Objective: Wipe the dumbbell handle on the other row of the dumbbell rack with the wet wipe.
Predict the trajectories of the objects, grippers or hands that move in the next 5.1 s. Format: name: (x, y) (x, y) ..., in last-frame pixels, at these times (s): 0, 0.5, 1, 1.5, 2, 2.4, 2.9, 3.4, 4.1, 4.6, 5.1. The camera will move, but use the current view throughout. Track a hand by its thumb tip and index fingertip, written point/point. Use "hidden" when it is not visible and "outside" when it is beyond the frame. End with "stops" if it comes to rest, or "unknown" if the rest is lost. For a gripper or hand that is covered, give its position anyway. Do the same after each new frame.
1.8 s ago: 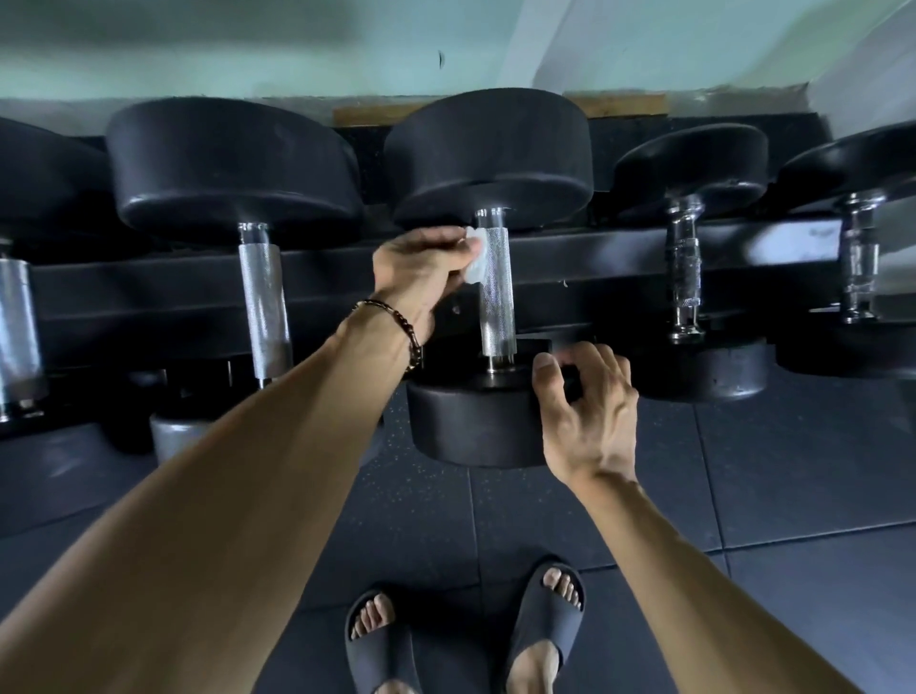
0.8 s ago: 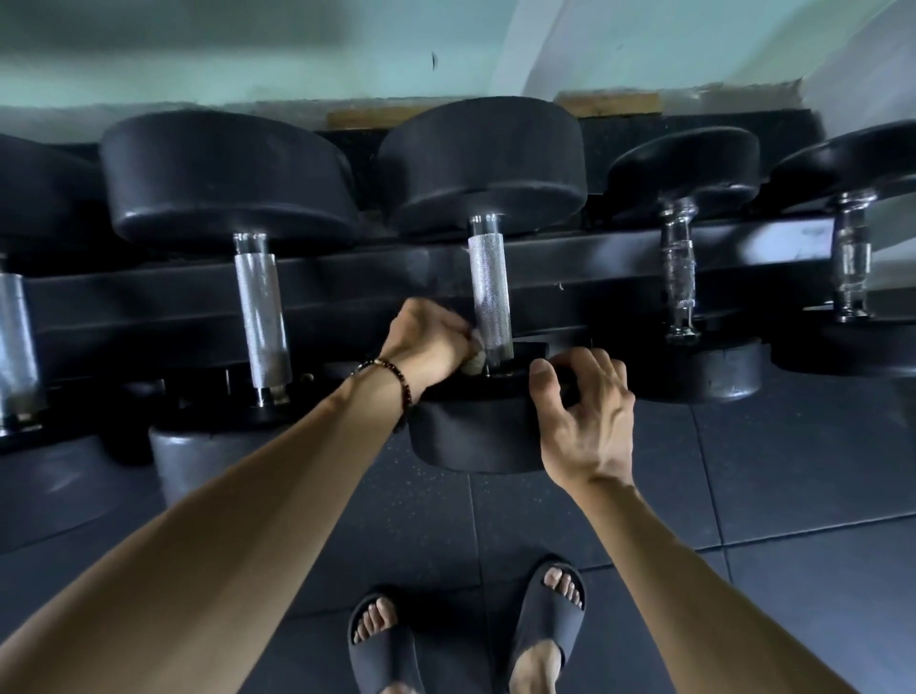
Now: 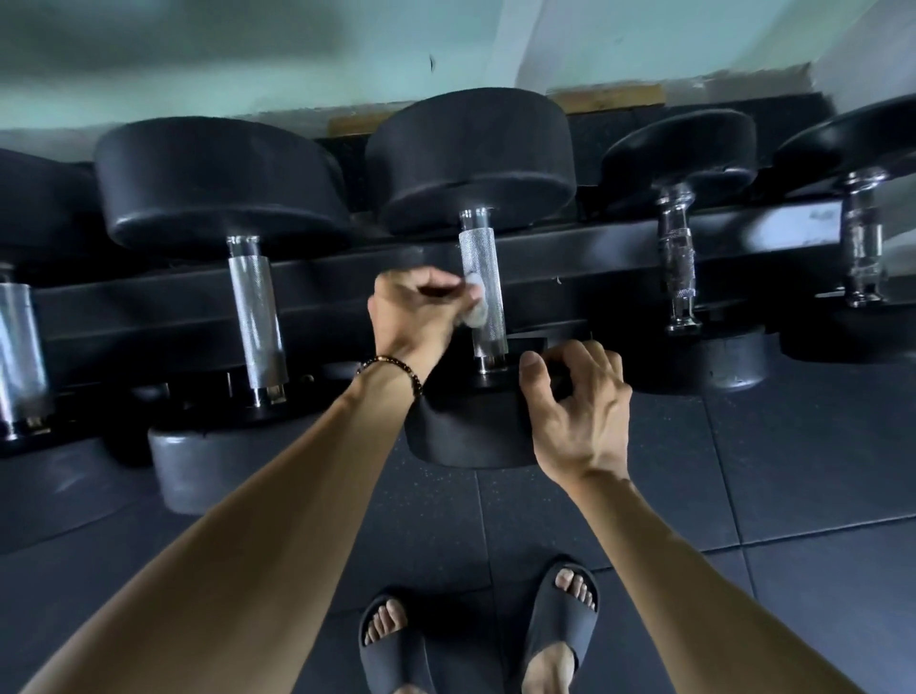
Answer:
small white wet wipe: (474, 303) (471, 258) (494, 255) (472, 345) (489, 337) (497, 320) (499, 269) (488, 240) (507, 321) (512, 322) (723, 302)
left hand: (481, 289)/(465, 286) (477, 240)/(460, 242) (492, 246)/(486, 243) (472, 333)/(466, 325) (492, 316)/(485, 316) (505, 309)/(503, 304) (502, 277)/(505, 261) (485, 252)/(489, 234) (507, 325)/(511, 333) (508, 308)/(510, 316) (712, 308)/(714, 289)
right hand: (532, 350)/(536, 377) (532, 351)/(532, 372) (531, 350)/(531, 372) (533, 351)/(536, 375) (535, 350)/(538, 377) (535, 350)/(536, 373) (536, 349)/(534, 372) (534, 349)/(533, 373) (534, 350)/(534, 372) (526, 353)/(543, 318) (712, 313)/(706, 290)

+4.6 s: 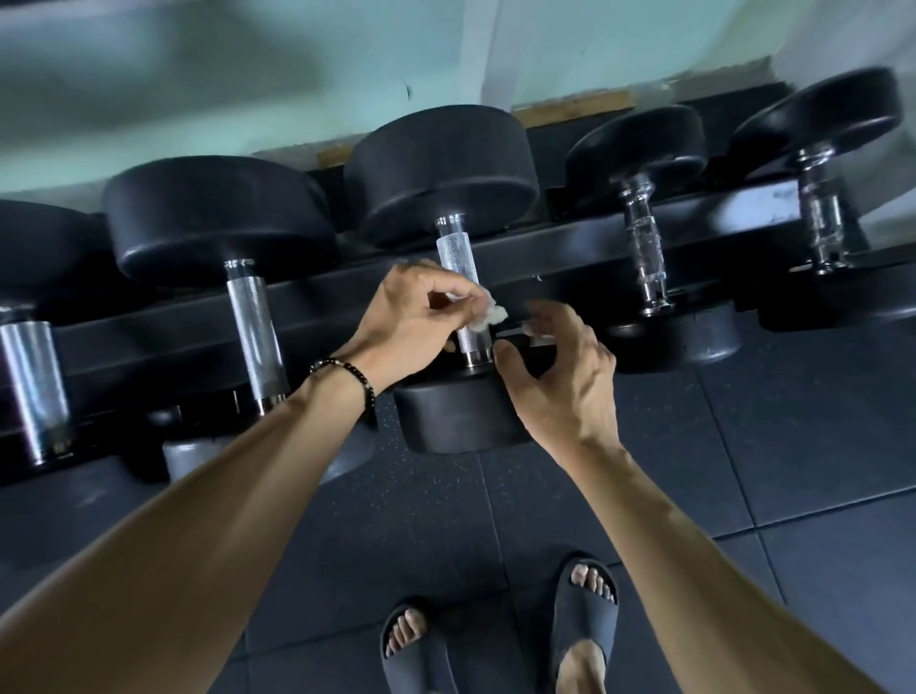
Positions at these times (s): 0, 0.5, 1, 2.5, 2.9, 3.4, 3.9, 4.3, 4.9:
small white wet wipe: (488, 315) (676, 277) (694, 233) (647, 216) (655, 252) (659, 280) (660, 272) (655, 237) (654, 221)
left hand: (482, 302)/(485, 310) (666, 283)/(666, 265) (661, 289)/(640, 289) (647, 301)/(649, 298) stops
right hand: (500, 340)/(517, 310) (668, 287)/(660, 267) (705, 243)/(698, 244) (658, 223)/(642, 210) (659, 249)/(659, 257) (666, 284)/(668, 285) (663, 277)/(664, 275) (660, 238)/(654, 238) (651, 239)/(655, 227)

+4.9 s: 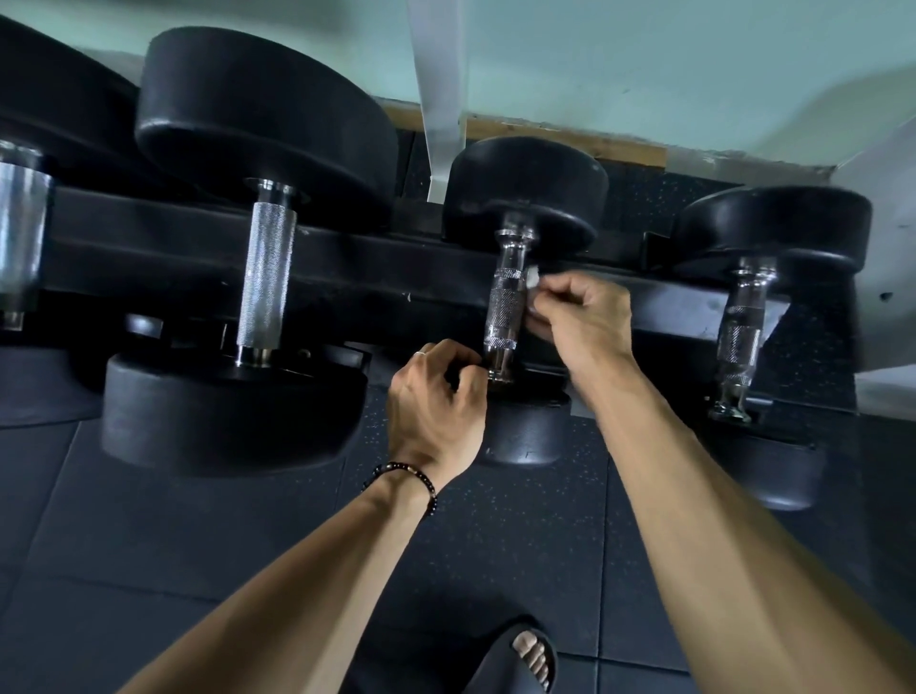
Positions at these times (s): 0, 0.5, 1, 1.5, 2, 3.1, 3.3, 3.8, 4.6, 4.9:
small white wet wipe: (532, 279) (531, 295) (528, 312) (516, 359) (534, 270) (513, 343) (507, 282) (538, 347) (488, 282) (494, 267)
left hand: (466, 368)/(485, 364) (463, 367)/(485, 365) (463, 367)/(485, 365) (463, 365)/(485, 362) (462, 367)/(484, 363) (462, 368)/(481, 365) (462, 369)/(481, 365) (512, 345)/(484, 313) (495, 293)/(500, 275) (494, 267)/(505, 247)
right hand: (528, 299)/(527, 285) (528, 308)/(527, 291) (523, 319)/(528, 309) (515, 373)/(518, 360) (528, 290)/(528, 265) (512, 349)/(494, 329) (515, 304)/(509, 281) (551, 358)/(553, 334) (532, 366)/(520, 355) (536, 369)/(512, 369)

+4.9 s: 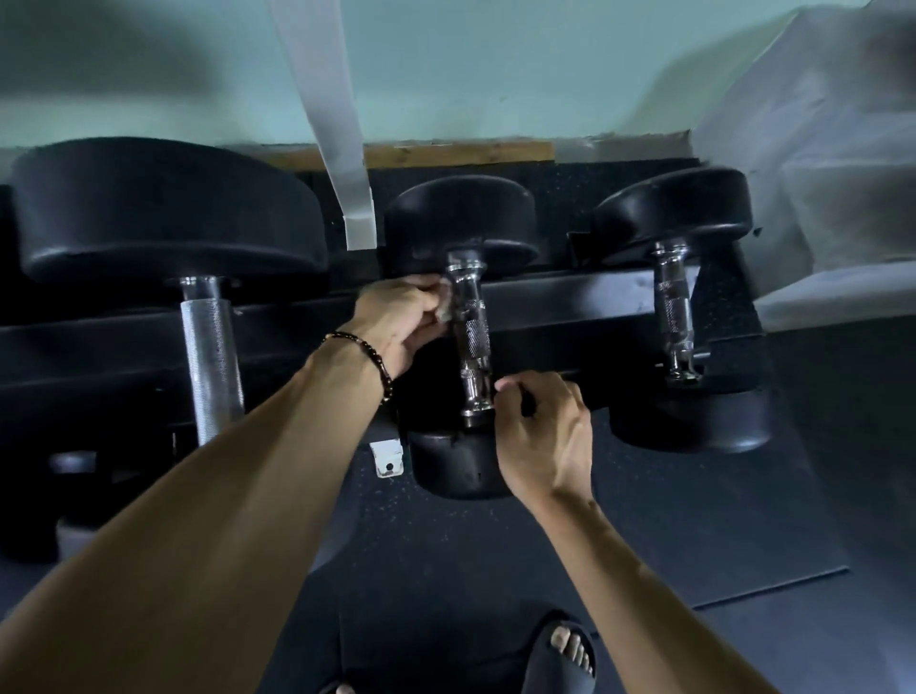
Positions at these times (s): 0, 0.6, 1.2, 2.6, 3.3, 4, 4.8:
small white wet wipe: (444, 301) (448, 360) (447, 296) (455, 382) (450, 327) (457, 294) (475, 386)
left hand: (443, 300)/(450, 280) (445, 366)/(457, 358) (444, 307)/(456, 283) (439, 392)/(456, 369) (452, 333)/(454, 318) (454, 302)/(468, 292) (458, 385)/(472, 383)
right hand: (515, 389)/(490, 394) (514, 388)/(495, 400) (517, 390)/(499, 407) (518, 396)/(521, 427) (519, 395)/(527, 427) (519, 394)/(519, 423) (524, 391)/(517, 413)

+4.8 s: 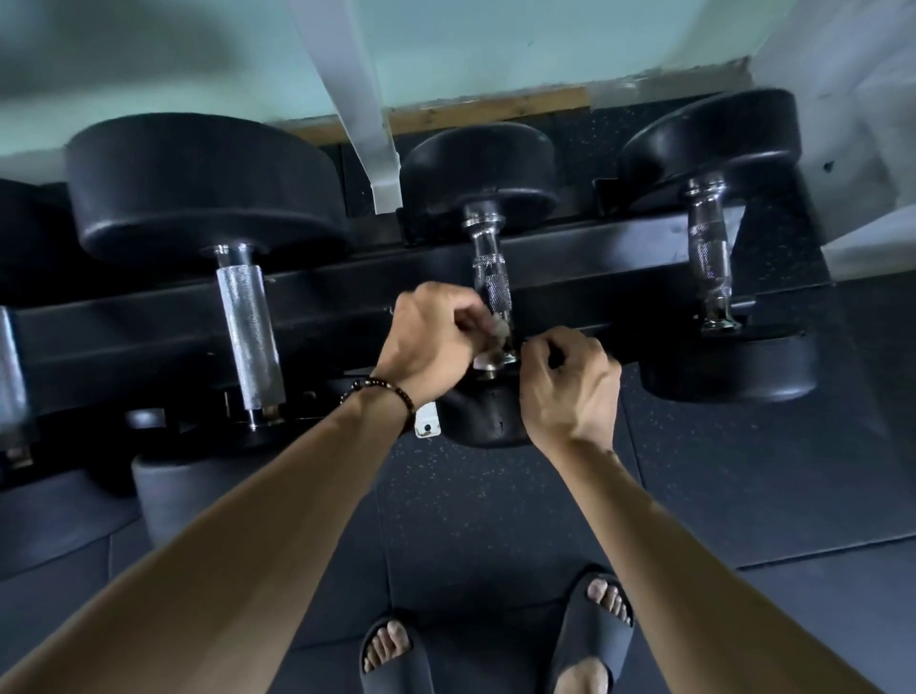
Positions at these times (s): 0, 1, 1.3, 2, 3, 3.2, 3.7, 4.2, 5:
small white wet wipe: (494, 341) (490, 284) (515, 302) (500, 258) (511, 263) (509, 326) (602, 325) (787, 267) (716, 201)
left hand: (477, 340)/(489, 338) (492, 276)/(488, 274) (522, 296)/(513, 294) (500, 250)/(500, 259) (512, 254)/(498, 258) (510, 316)/(496, 319) (614, 326)/(603, 320) (748, 285)/(770, 293) (727, 317)/(714, 323)
right hand: (542, 344)/(535, 366) (577, 326)/(535, 351) (591, 325)/(544, 339) (591, 323)/(542, 345) (590, 324)/(545, 341) (571, 329)/(544, 340) (603, 348)/(612, 297) (794, 267)/(793, 264) (733, 195)/(722, 193)

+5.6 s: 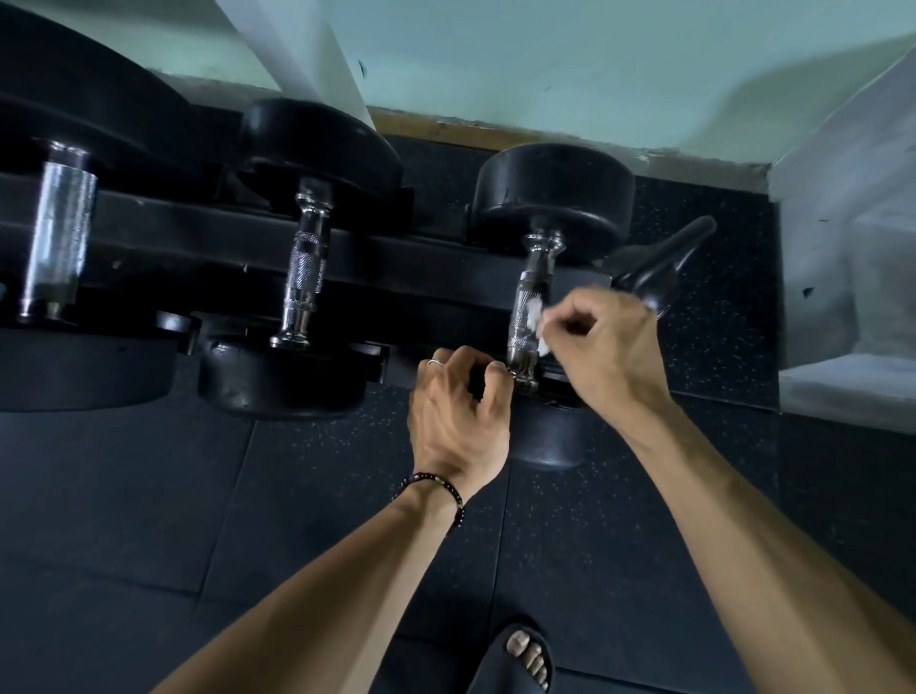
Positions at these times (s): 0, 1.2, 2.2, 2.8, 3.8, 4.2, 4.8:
small white wet wipe: (537, 321) (549, 324) (553, 256) (544, 348) (556, 276) (552, 303) (545, 373)
right hand: (547, 325)/(545, 330) (541, 337)/(545, 336) (558, 268)/(555, 245) (545, 360)/(534, 343) (550, 301)/(545, 278) (539, 317)/(542, 299) (553, 373)/(537, 370)

